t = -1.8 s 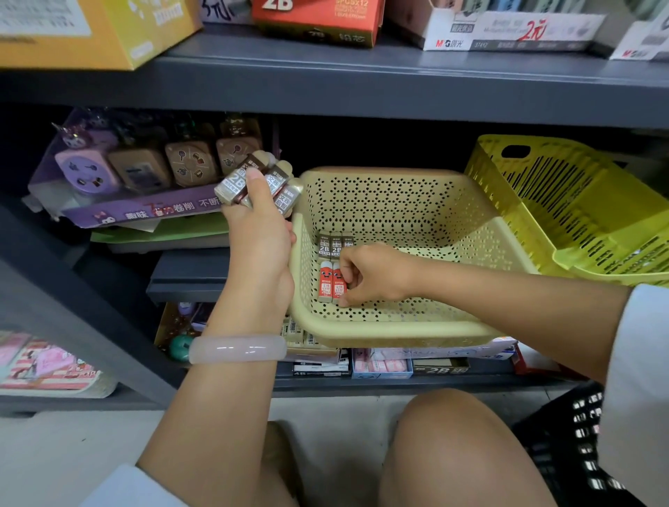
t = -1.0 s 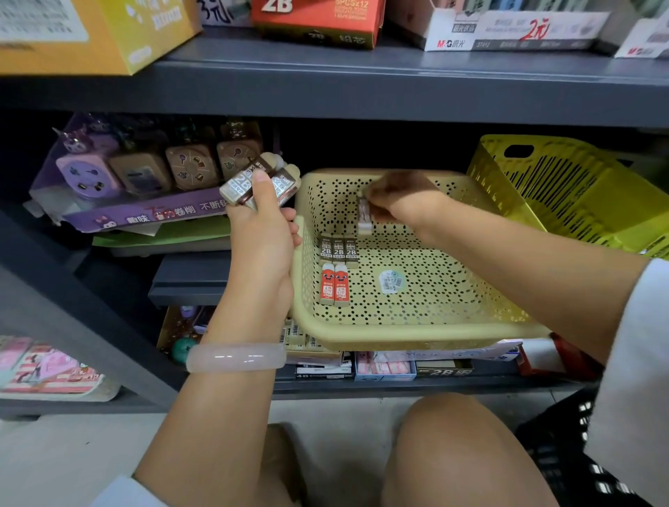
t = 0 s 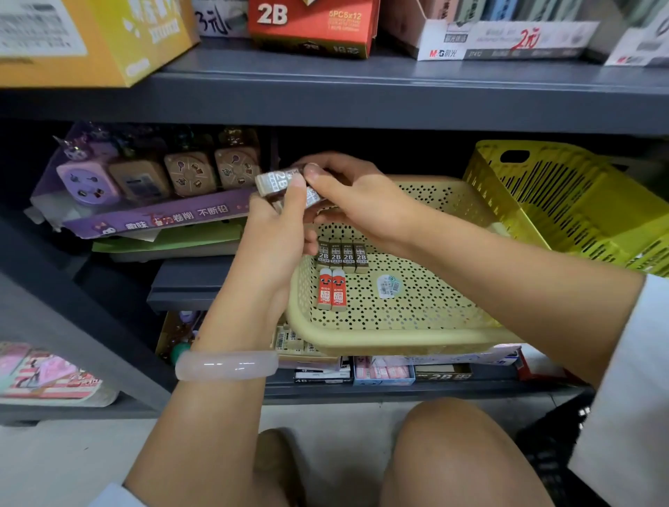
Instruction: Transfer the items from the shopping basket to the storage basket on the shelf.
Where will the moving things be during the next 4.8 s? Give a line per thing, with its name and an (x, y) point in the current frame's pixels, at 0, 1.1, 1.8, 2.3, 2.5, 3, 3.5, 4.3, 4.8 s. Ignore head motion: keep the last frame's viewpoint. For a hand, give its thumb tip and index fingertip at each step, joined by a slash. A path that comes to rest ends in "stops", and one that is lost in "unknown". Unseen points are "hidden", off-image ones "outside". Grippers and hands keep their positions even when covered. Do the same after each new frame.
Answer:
brown 2B eraser: (278, 181) (378, 229) (372, 255) stops
brown 2B eraser: hidden (285, 210) (292, 213) (302, 214) (310, 211) (381, 244) (385, 255) stops
red eraser: hidden (275, 195) (284, 196) (294, 195) (296, 195) (286, 194) (287, 195) (356, 243) (353, 288)
left hand: (294, 171)/(300, 183) (251, 185)/(271, 185) (259, 186)/(279, 189) (264, 179)/(278, 188) (268, 175)/(282, 189) (257, 181)/(270, 190) (257, 180)/(272, 189) (252, 182)/(270, 193) (258, 182)/(275, 192)
right hand: (302, 169)/(291, 168) (376, 202)/(377, 210) (355, 269)/(357, 233) (314, 200)/(321, 201) (321, 198)/(325, 200) (377, 224)/(390, 236) (378, 236)/(373, 235) (355, 218)/(359, 221) (353, 267)/(355, 267)

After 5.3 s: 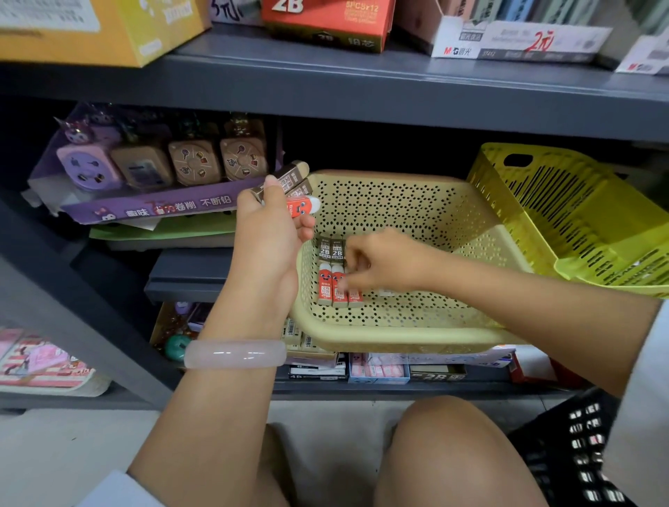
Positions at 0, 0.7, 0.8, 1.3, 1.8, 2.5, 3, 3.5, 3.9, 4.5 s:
red eraser: (302, 206) (371, 276) (368, 282) stops
brown 2B eraser: hidden hidden hidden hidden hidden (404, 228) (399, 254) stops
brown 2B eraser: hidden hidden hidden hidden hidden (337, 186) (341, 194) (376, 197) (410, 254) (409, 256)
left hand: (267, 176)/(284, 186) (268, 176)/(286, 184) (269, 175)/(286, 183) (271, 176)/(285, 181) (280, 176)/(296, 182) (318, 182)/(331, 199) (323, 187)/(335, 204) (351, 187)/(347, 194) (348, 195)/(355, 198) (517, 244)/(565, 248)
right hand: (332, 281)/(348, 267) (371, 255)/(373, 261) (366, 260)/(370, 266) (363, 272)/(362, 266) (354, 305)/(365, 277) (404, 204)/(405, 208) (395, 222)/(397, 230) (385, 175)/(383, 177) (401, 231)/(405, 236) (509, 254)/(495, 262)

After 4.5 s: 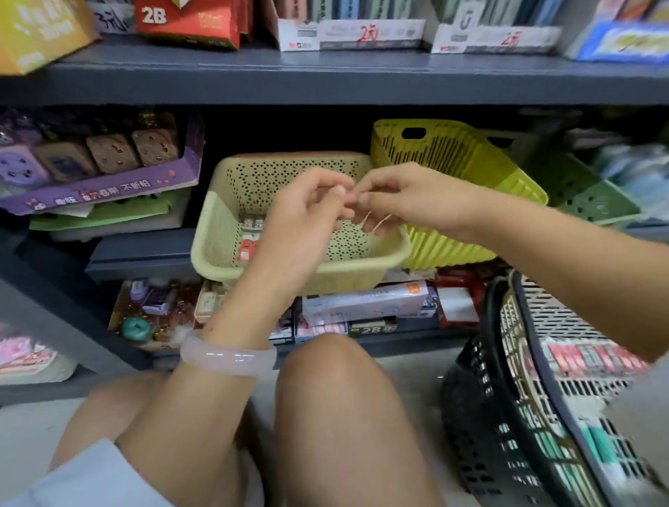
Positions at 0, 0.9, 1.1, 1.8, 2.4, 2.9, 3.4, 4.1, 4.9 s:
handful of brown and red erasers: hidden (477, 357) (477, 357) (467, 348) (470, 348) (511, 337) (449, 269) (244, 196) (254, 197)
brown 2B eraser: hidden hidden hidden hidden hidden hidden (485, 270) (336, 210) (331, 220)
left hand: (337, 185)/(359, 182) (507, 338)/(482, 350) (464, 346)/(464, 354) (468, 343)/(441, 349) (481, 346)/(462, 343) (529, 322)/(512, 319) (453, 240)/(456, 236) (262, 179)/(258, 175) (268, 178)/(268, 175)
right hand: (354, 198)/(347, 207) (547, 348)/(543, 355) (522, 354)/(512, 336) (503, 372)/(492, 335) (503, 372)/(492, 336) (519, 319)/(498, 296) (467, 242)/(496, 242) (336, 196)/(343, 213) (261, 181)/(259, 187)

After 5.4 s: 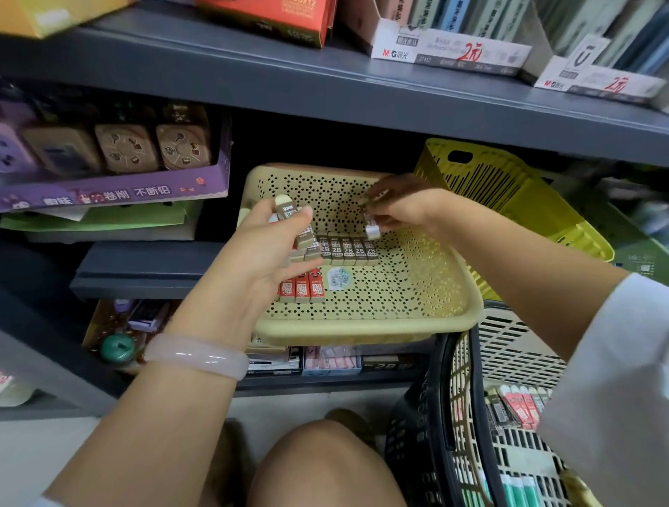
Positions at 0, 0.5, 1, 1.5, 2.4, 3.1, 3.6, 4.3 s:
handful of brown and red erasers: (296, 230) (297, 232) (296, 230) (293, 225) (292, 222) (249, 197) (228, 206) (241, 203)
brown 2B eraser: (371, 225) (382, 250) stops
brown 2B eraser: hidden hidden hidden (345, 216) (394, 251) stops
brown 2B eraser: hidden hidden hidden hidden (285, 208) (276, 198) (280, 237) hidden
red eraser: hidden hidden hidden hidden hidden hidden (242, 214) (293, 200)
red eraser: hidden (274, 222) (273, 219) (271, 219) (270, 219) (226, 191) (205, 201) (230, 195)
left hand: (312, 203)/(310, 201) (310, 208)/(309, 203) (310, 206)/(310, 204) (309, 204)/(300, 207) (308, 202)/(297, 203) (250, 161)/(246, 180) (234, 175)/(232, 192) (252, 177)/(247, 195)
right hand: (364, 203)/(358, 201) (383, 230)/(385, 226) (385, 222)/(385, 217) (345, 199)/(344, 195) (379, 217)/(370, 213) (283, 175)/(278, 166) (281, 223)/(277, 219) (307, 184)/(301, 178)

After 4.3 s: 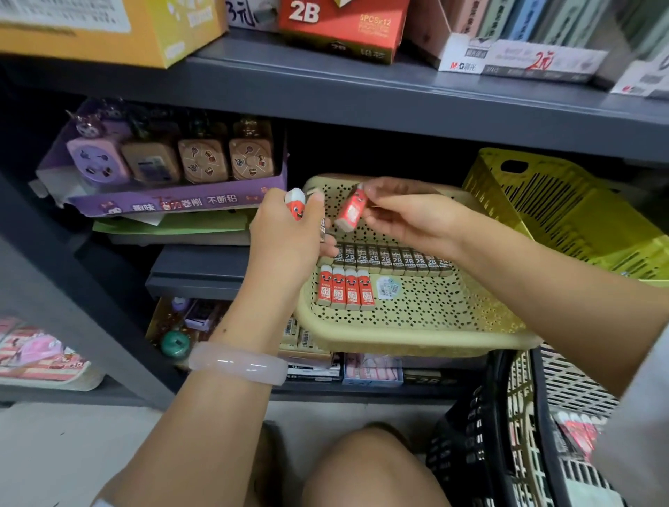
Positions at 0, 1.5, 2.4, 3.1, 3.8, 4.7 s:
red eraser: (351, 209) (378, 289) stops
red eraser: (296, 204) (285, 200) (317, 212) (391, 291) stops
red eraser: hidden hidden hidden hidden outside (512, 422)
left hand: (315, 187)/(310, 204) (292, 190)/(305, 203) (323, 196)/(310, 196) (348, 201)/(365, 194) (654, 393)/outside (520, 435)/(511, 435)
right hand: (363, 194)/(359, 188) (340, 232)/(341, 233) (328, 186)/(314, 192) (387, 271)/(391, 271) (638, 390)/(621, 398) (665, 458)/(665, 444)

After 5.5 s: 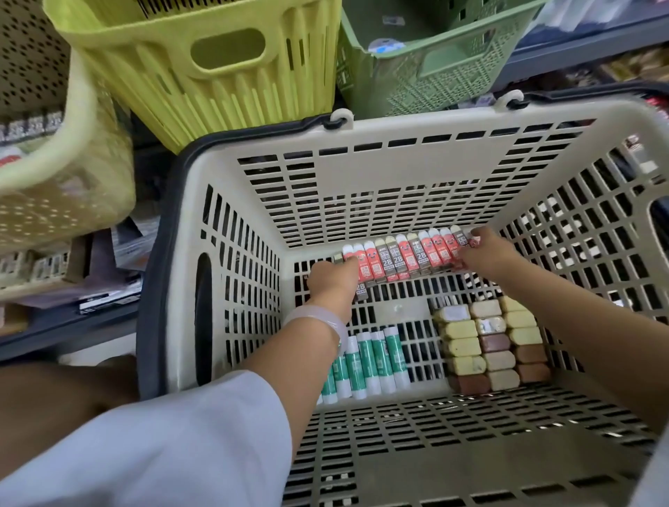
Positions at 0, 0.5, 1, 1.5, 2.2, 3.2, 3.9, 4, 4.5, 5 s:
bunch of red and brown erasers: (359, 263) (335, 268) (331, 266) (316, 216) outside outside outside outside outside outside
red eraser: hidden hidden hidden (345, 200) outside (33, 170) stops
left hand: (352, 255)/(351, 272) (343, 259)/(335, 273) (346, 259)/(329, 269) (346, 201)/(333, 195) outside outside outside outside outside outside
right hand: (458, 246)/(470, 231) (433, 246)/(443, 228) (437, 249)/(448, 229) (328, 191)/(317, 172) outside (9, 187)/(13, 157) outside outside outside outside

